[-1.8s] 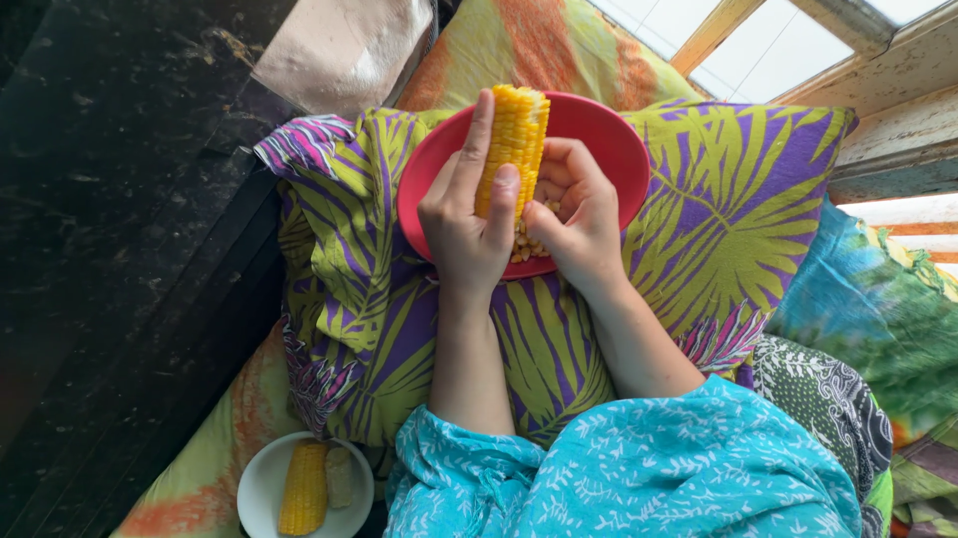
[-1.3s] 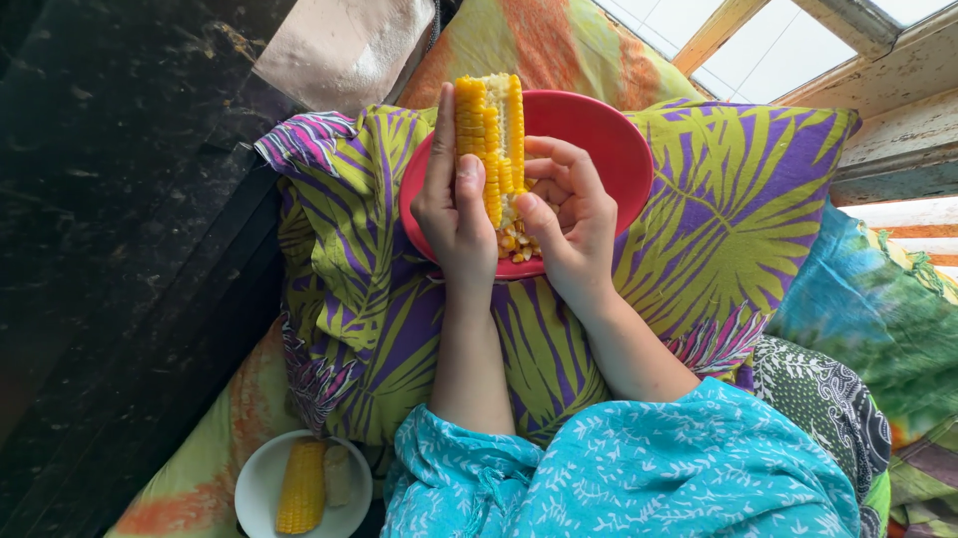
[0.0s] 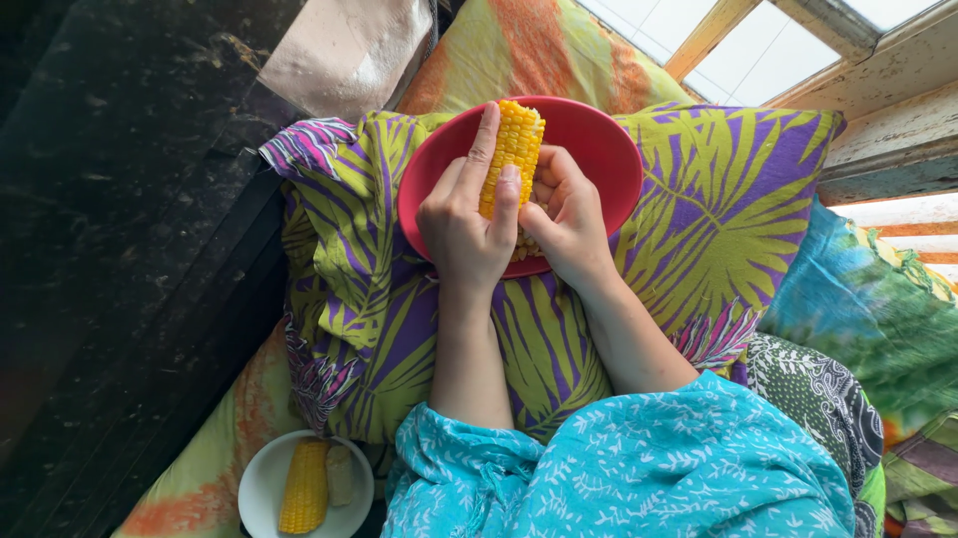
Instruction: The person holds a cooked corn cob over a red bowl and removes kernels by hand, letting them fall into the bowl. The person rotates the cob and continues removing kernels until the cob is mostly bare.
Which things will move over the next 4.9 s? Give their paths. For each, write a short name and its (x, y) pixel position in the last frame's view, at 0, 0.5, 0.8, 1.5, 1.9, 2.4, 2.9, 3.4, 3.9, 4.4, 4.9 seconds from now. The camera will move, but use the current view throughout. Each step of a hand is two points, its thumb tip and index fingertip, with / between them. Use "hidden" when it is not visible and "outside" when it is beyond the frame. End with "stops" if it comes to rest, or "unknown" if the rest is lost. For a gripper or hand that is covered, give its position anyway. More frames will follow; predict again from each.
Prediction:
partly shelled yellow corn cob: (510, 161) (476, 156) (498, 159) (485, 158) (489, 161) (528, 169) (486, 155) (492, 156) (515, 165) (507, 164) (493, 160)
left hand: (509, 165)/(491, 104) (450, 169)/(431, 106) (478, 169)/(460, 108) (467, 165)/(447, 105) (469, 171)/(454, 108) (522, 180)/(506, 114) (469, 160)/(447, 99) (472, 166)/(455, 103) (516, 173)/(500, 110) (495, 170)/(482, 107) (473, 167)/(456, 102)
right hand: (517, 201)/(514, 152) (538, 182)/(526, 178) (513, 203)/(523, 175) (508, 201)/(514, 169) (507, 203)/(512, 157) (524, 200)/(515, 162) (537, 170)/(523, 163) (511, 193)/(515, 147) (526, 193)/(523, 146) (528, 195)/(520, 154) (512, 191)/(523, 162)

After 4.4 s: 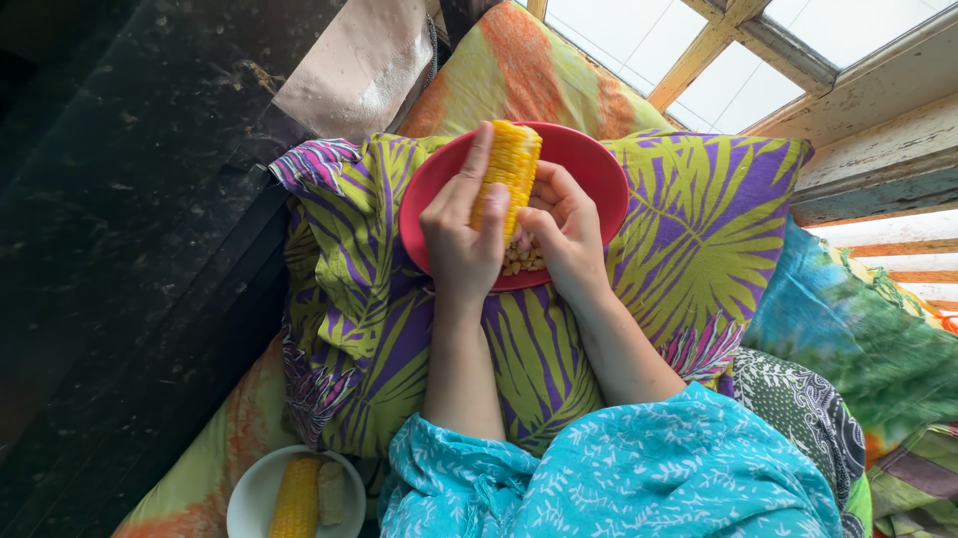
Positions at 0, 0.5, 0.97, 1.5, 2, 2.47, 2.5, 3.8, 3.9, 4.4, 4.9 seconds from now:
partly shelled yellow corn cob: (506, 179) (493, 176) (499, 171) (498, 180) (518, 186) (497, 180) (492, 180) (495, 179) (499, 181) (509, 184) (511, 198)
left hand: (495, 185)/(483, 127) (474, 182)/(458, 122) (495, 179)/(471, 121) (477, 185)/(469, 127) (516, 193)/(505, 133) (476, 183)/(465, 124) (471, 184)/(460, 124) (468, 188)/(463, 127) (476, 188)/(471, 128) (502, 191)/(488, 134) (498, 198)/(491, 148)
right hand: (525, 209)/(517, 171) (510, 205)/(520, 178) (526, 199)/(523, 195) (515, 206)/(513, 164) (525, 209)/(516, 179) (534, 200)/(520, 165) (534, 199)/(523, 163) (509, 210)/(519, 184) (510, 208)/(519, 183) (524, 209)/(529, 200) (531, 216)/(538, 212)

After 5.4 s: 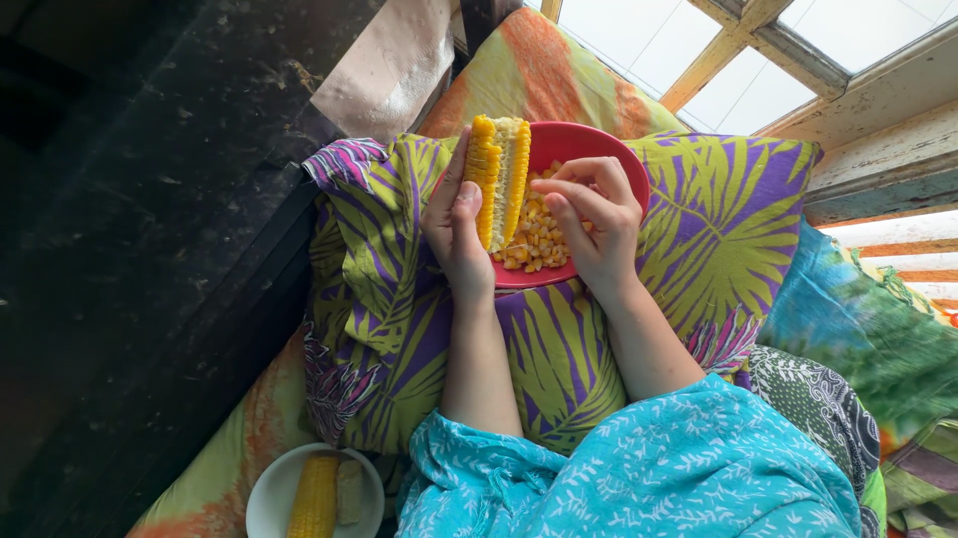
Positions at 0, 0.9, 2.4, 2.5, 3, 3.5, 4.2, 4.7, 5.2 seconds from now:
partly shelled yellow corn cob: (497, 181) (717, 171) (701, 52) (663, 70) (512, 151) (469, 204) (478, 194) (485, 199) (466, 195)
left hand: (463, 189)/(461, 133) (681, 159)/(699, 106) (670, 47)/(696, 23) (644, 65)/(650, 31) (512, 148)/(478, 106) (467, 201)/(423, 147) (476, 195)/(440, 137) (486, 196)/(448, 142) (453, 198)/(423, 145)
right hand: (552, 195)/(548, 180) outside (832, 99)/(808, 96) (741, 111)/(732, 97) (545, 220)/(556, 168) (500, 248)/(494, 199) (508, 238)/(502, 199) (509, 235)/(502, 207) (516, 216)/(502, 208)

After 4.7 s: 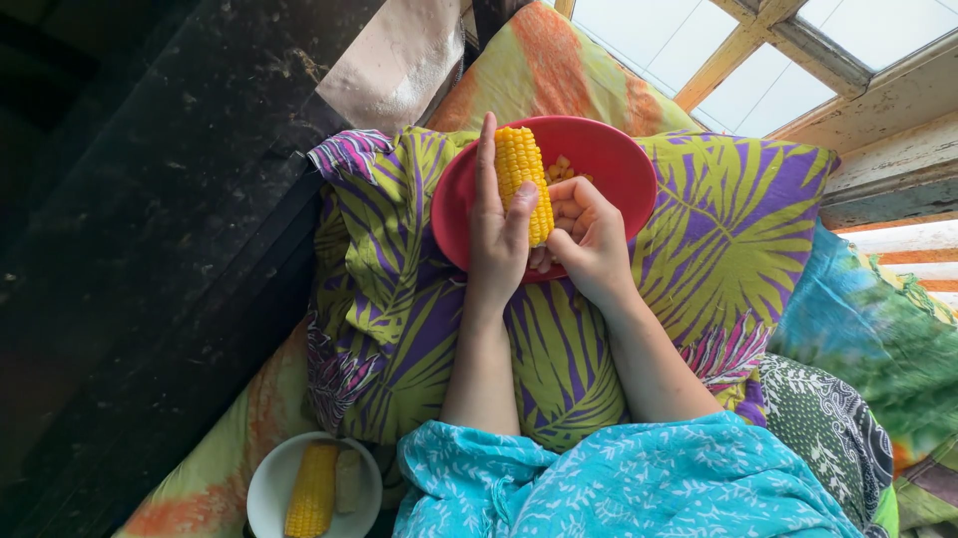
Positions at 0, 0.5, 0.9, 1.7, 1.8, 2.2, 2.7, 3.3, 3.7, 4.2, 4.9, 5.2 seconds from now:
partly shelled yellow corn cob: (522, 187) (500, 182) (509, 177) (501, 183) (503, 184) (529, 185) (493, 182) (501, 181) (503, 183) (524, 188) (493, 184) (496, 184)
left hand: (524, 183)/(483, 119) (487, 183)/(454, 123) (497, 183)/(470, 122) (498, 185)/(466, 127) (494, 186)/(465, 128) (529, 192)/(502, 126) (475, 186)/(451, 129) (490, 189)/(460, 126) (498, 189)/(467, 126) (518, 196)/(497, 132) (478, 189)/(453, 129) (483, 190)/(456, 130)
right hand: (544, 230)/(538, 198) (556, 207)/(539, 199) (528, 234)/(536, 186) (529, 236)/(521, 198) (529, 235)/(524, 198) (533, 235)/(529, 206) (556, 211)/(545, 204) (525, 230)/(528, 200) (526, 229)/(527, 204) (532, 232)/(531, 213) (555, 199)/(550, 208) (531, 226)/(530, 191)

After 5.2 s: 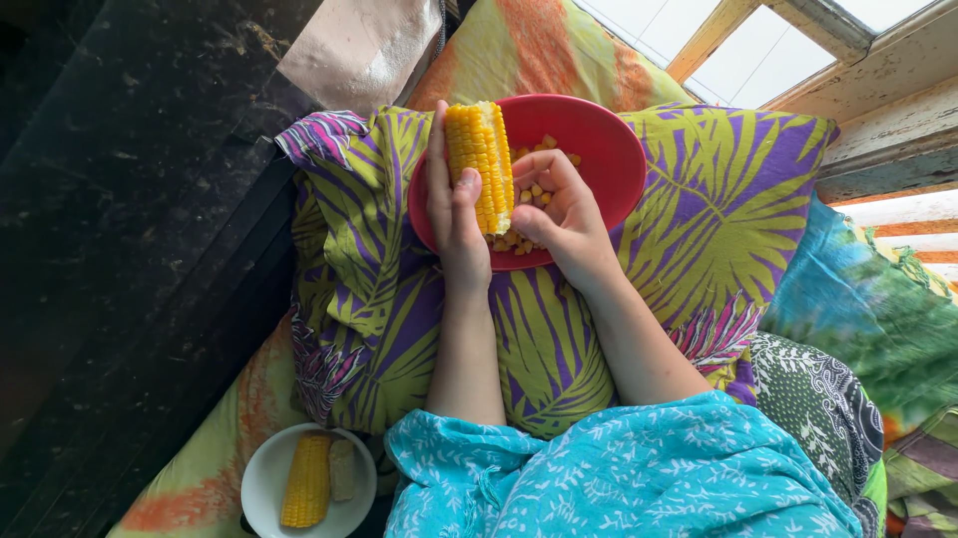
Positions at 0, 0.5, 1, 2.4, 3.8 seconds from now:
partly shelled yellow corn cob: (481, 167) (485, 169) (501, 171) (475, 169) (508, 175)
left hand: (466, 174)/(437, 110) (477, 177)/(451, 111) (497, 179)/(469, 111) (463, 177)/(429, 113) (504, 181)/(475, 114)
right hand: (518, 211)/(518, 174) (508, 217)/(515, 172) (519, 213)/(518, 170) (512, 212)/(521, 189) (524, 211)/(527, 201)

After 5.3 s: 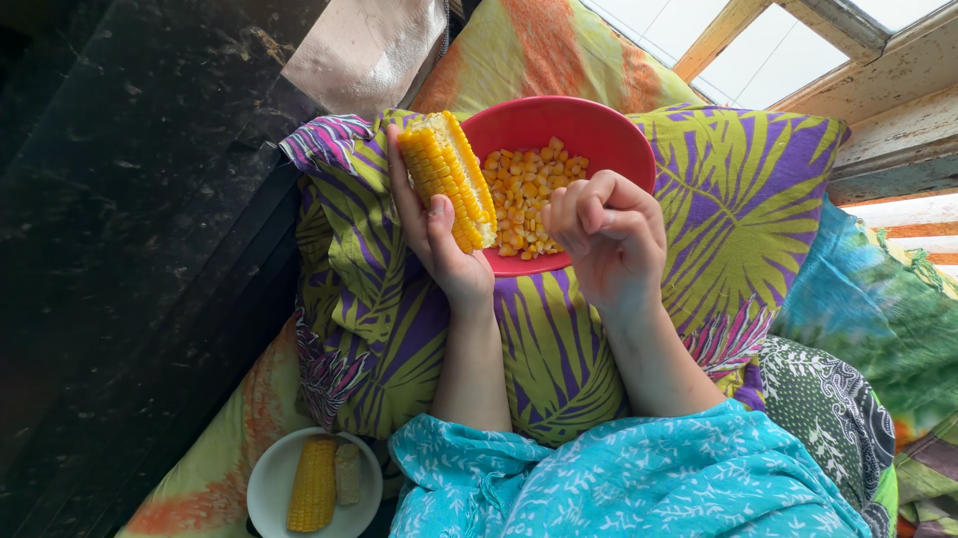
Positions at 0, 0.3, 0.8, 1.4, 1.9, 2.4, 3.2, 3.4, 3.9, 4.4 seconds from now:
partly shelled yellow corn cob: (448, 181) (451, 183) (459, 179) (483, 171) (492, 173) (467, 166) (502, 197) (494, 192) stops
left hand: (438, 200)/(388, 134) (436, 202)/(393, 130) (440, 201)/(412, 124) (466, 187)/(437, 115) (480, 187)/(446, 119) (456, 201)/(424, 122) (436, 207)/(472, 154) (427, 210)/(465, 156) stops
right hand: (602, 211)/(602, 240) (593, 266)/(602, 264) (550, 289)/(562, 267) (507, 222)/(509, 192) (526, 212)/(534, 208) (536, 190)/(534, 185) (585, 205)/(575, 180) (608, 224)/(589, 223) (625, 244)/(617, 261) (638, 266)/(618, 296)

